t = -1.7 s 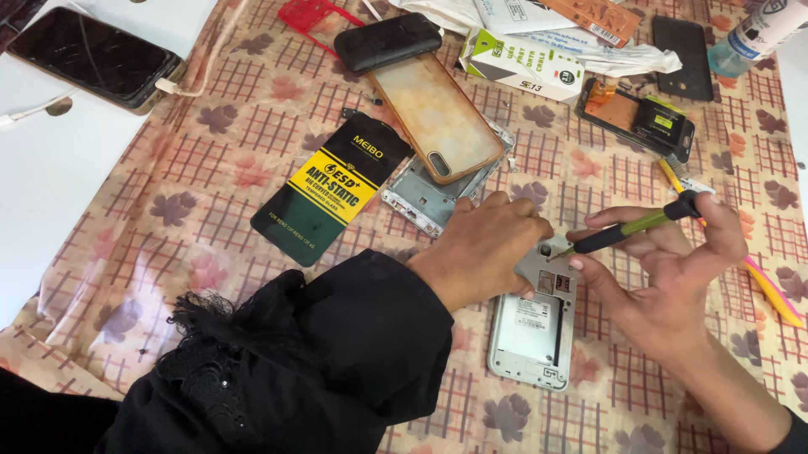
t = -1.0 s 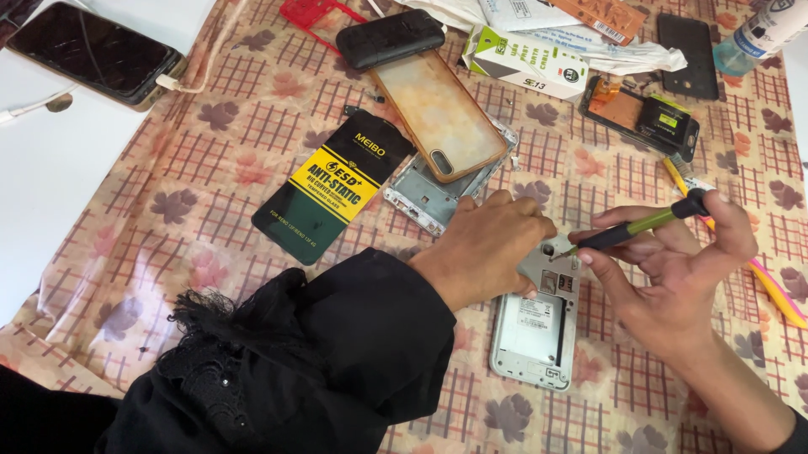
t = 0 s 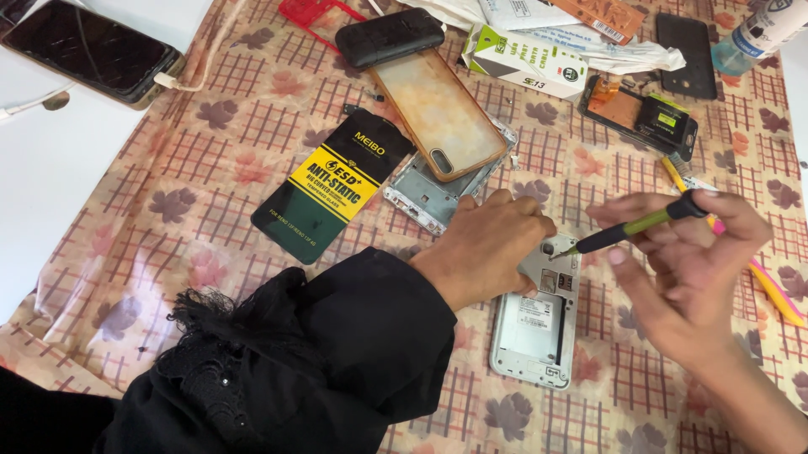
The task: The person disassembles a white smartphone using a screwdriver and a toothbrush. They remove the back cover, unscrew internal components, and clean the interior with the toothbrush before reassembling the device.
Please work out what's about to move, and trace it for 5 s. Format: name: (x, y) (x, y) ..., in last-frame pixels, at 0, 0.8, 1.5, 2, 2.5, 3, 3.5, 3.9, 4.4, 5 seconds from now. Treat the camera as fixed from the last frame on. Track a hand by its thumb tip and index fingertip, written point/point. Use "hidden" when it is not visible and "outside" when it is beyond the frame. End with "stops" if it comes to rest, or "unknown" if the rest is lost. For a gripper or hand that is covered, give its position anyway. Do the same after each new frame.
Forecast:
green and black screwdriver: (635, 226) (641, 231) (641, 231) (641, 229) (643, 203) (648, 215) (650, 222) (645, 227) (638, 235) (640, 235)
right hand: (613, 255)/(693, 204) (615, 252)/(700, 209) (616, 252)/(703, 210) (616, 253)/(696, 212) (630, 216)/(704, 163) (628, 233)/(717, 180) (628, 241)/(721, 188) (622, 246)/(711, 206) (615, 258)/(688, 215) (618, 255)/(699, 213)

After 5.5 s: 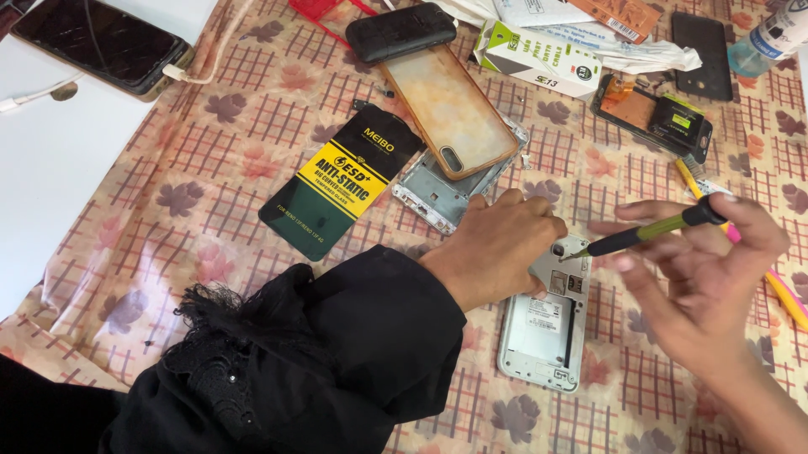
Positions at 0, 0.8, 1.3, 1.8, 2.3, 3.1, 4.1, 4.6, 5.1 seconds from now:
green and black screwdriver: (649, 231) (658, 241) (635, 329) (627, 334) (626, 334) (615, 335) (619, 344) (619, 341) (621, 337)
opened smartphone body: (543, 322) (543, 322) (530, 288) stops
white phone back frame: (553, 300) (553, 300) (539, 269) stops
left hand: (535, 300)/(556, 239) (535, 300)/(557, 239) (514, 266)/(528, 219) (518, 265)/(529, 220) (518, 268)/(531, 216) (511, 269)/(525, 215) stops
right hand: (622, 259)/(706, 200) (623, 266)/(718, 213) (602, 355)/(688, 290) (597, 370)/(655, 303) (595, 367)/(653, 298) (612, 372)/(665, 328) (632, 362)/(668, 335) (613, 375)/(672, 329) (634, 346)/(679, 320)

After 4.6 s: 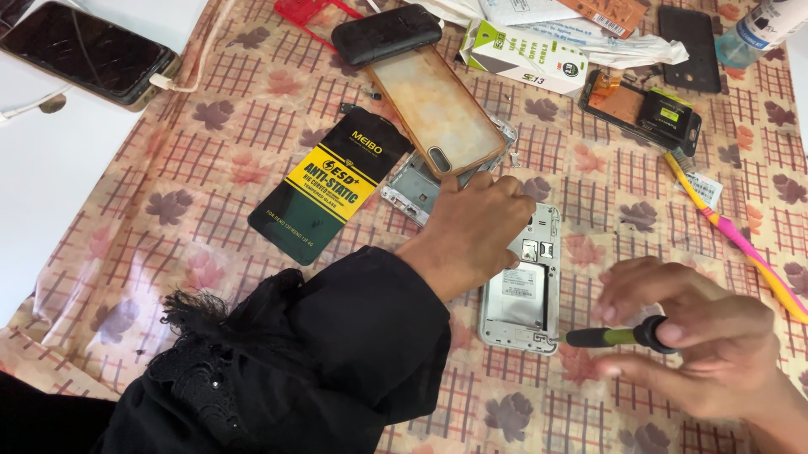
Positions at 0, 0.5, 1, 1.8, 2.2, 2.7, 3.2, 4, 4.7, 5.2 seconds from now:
green and black screwdriver: (615, 337) (617, 332) (614, 343) (727, 231) (717, 175) (724, 156) (714, 177) (672, 234) (643, 237) (639, 229)
opened smartphone body: (521, 285) (522, 285) (522, 287) (523, 286) (522, 286) (521, 286) (522, 286) (532, 322) stops
white phone back frame: (530, 266) (531, 267) (531, 268) (531, 268) (531, 267) (530, 267) (531, 267) (543, 302) stops
left hand: (509, 266)/(521, 213) (508, 265)/(519, 214) (510, 267)/(521, 215) (510, 265)/(523, 215) (510, 264)/(521, 218) (510, 265)/(521, 217) (510, 264)/(521, 218) (520, 296)/(549, 241) stops
right hand: (610, 370)/(666, 323) (631, 342)/(673, 315) (602, 365)/(655, 325) (696, 245)/(693, 219) (697, 182)/(703, 166) (644, 215)/(688, 154) (675, 188)/(710, 143) (618, 255)/(741, 202) (598, 255)/(702, 218) (620, 239)/(697, 200)

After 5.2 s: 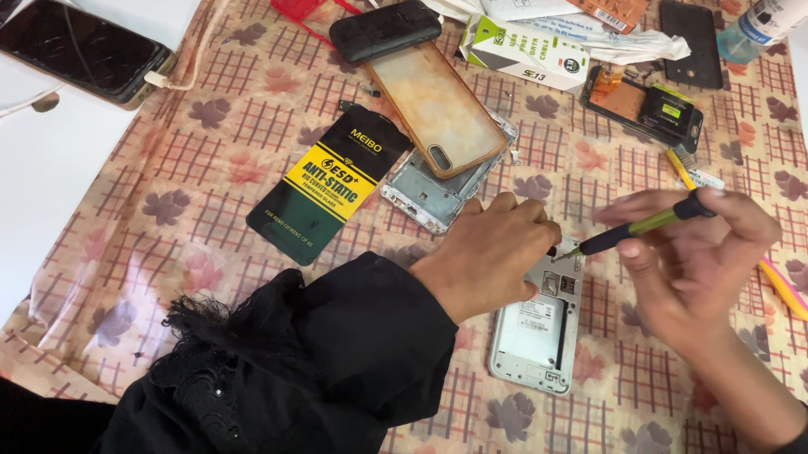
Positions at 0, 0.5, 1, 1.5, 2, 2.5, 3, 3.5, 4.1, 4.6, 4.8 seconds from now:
green and black screwdriver: (640, 226) (638, 220) (651, 224) (640, 240) (587, 253) (569, 271) (599, 248) (662, 239) (650, 244) (653, 244) (672, 243)
left hand: (525, 294)/(549, 243) (524, 295)/(547, 246) (524, 292)/(549, 243) (525, 291)/(548, 242) (529, 296)/(545, 223) (534, 297)/(553, 179) (530, 296)/(550, 185) (531, 301)/(551, 192) (532, 299)/(551, 197) stops
right hand: (620, 236)/(698, 197) (612, 247)/(694, 192) (624, 243)/(714, 188) (619, 252)/(631, 225) (572, 272)/(584, 205) (578, 282)/(562, 213) (590, 261)/(593, 202) (622, 252)/(725, 209) (616, 257)/(715, 228) (618, 255)/(718, 232) (637, 247)/(738, 230)

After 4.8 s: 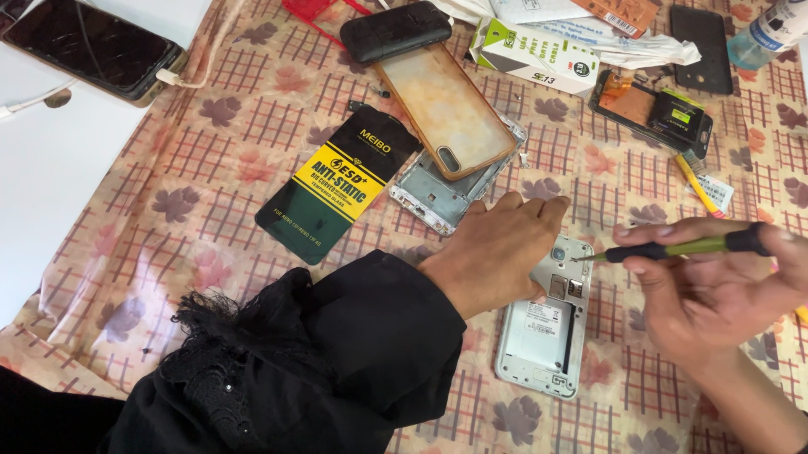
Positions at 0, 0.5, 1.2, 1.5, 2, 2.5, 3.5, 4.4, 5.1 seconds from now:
green and black screwdriver: (678, 248) (726, 178) (728, 155) (736, 151) (758, 153) (613, 225) (613, 233) (658, 217) (565, 322)
opened smartphone body: (543, 324) (543, 324) (542, 323) (542, 322) (539, 322) (548, 311) (549, 305) (545, 302) (543, 292)
white phone back frame: (552, 304) (553, 306) (552, 305) (552, 304) (552, 304) (561, 298) (556, 289) (528, 248) (423, 190)
left hand: (535, 302)/(556, 204) (536, 301)/(557, 207) (536, 303)/(555, 206) (535, 302)/(555, 208) (525, 321)/(535, 233) (544, 302)/(547, 214) (536, 295)/(519, 226) (516, 240)/(495, 183) (497, 206)/(527, 182)
right hand: (643, 252)/(746, 237) (686, 180)/(704, 164) (646, 214)/(687, 146) (646, 208)/(702, 141) (661, 196)/(718, 165) (560, 303)/(585, 219) (556, 289)/(590, 230) (610, 259)/(631, 219) (543, 379)/(547, 354)

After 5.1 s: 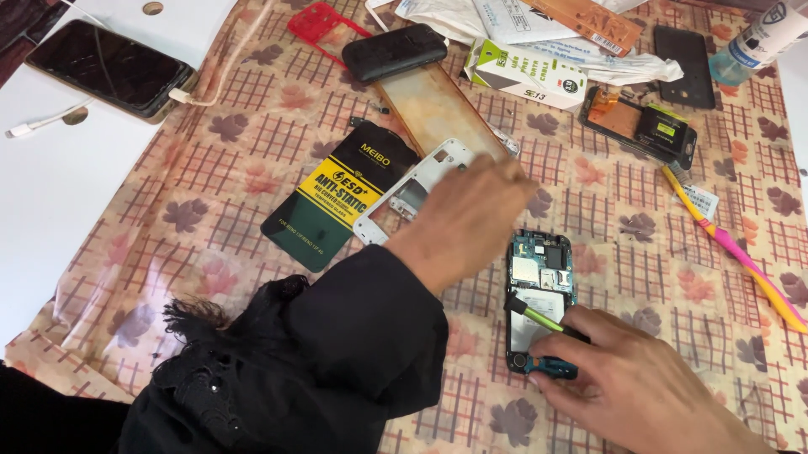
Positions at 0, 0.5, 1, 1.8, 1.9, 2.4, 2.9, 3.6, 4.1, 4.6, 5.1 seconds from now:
green and black screwdriver: (563, 330) (560, 338) (573, 330) (580, 337) (611, 318) (667, 234) (741, 240) (696, 205) (677, 227) stops
blue circuit board: (542, 261) (552, 265) (557, 265) (562, 200) (569, 201) (589, 270) (678, 267) (686, 272) (686, 272) (686, 272) hidden
yellow and pink toothbrush: (730, 245) (730, 245) (730, 245) (730, 245) (730, 245) (730, 245) (730, 245) (730, 245) (746, 245) (771, 197) (638, 264)
left hand: (494, 216)/(523, 193) (518, 289)/(525, 253) (524, 285)/(514, 260) (522, 209)/(517, 203) (547, 208)/(527, 208) (581, 246)/(569, 262) (579, 254)/(566, 241) (526, 320)/(523, 246) (527, 321)/(525, 245) (527, 320)/(525, 243) (514, 299)/(522, 228)
right hand: (543, 388)/(546, 362) (550, 379)/(551, 361) (563, 397)/(554, 351) (575, 401)/(580, 370) (602, 392)/(596, 352) (613, 279)/(625, 244) (697, 274)/(703, 264) (710, 233)/(676, 216) (708, 227)/(710, 207) (764, 166)/(769, 167) (637, 278)/(616, 266)

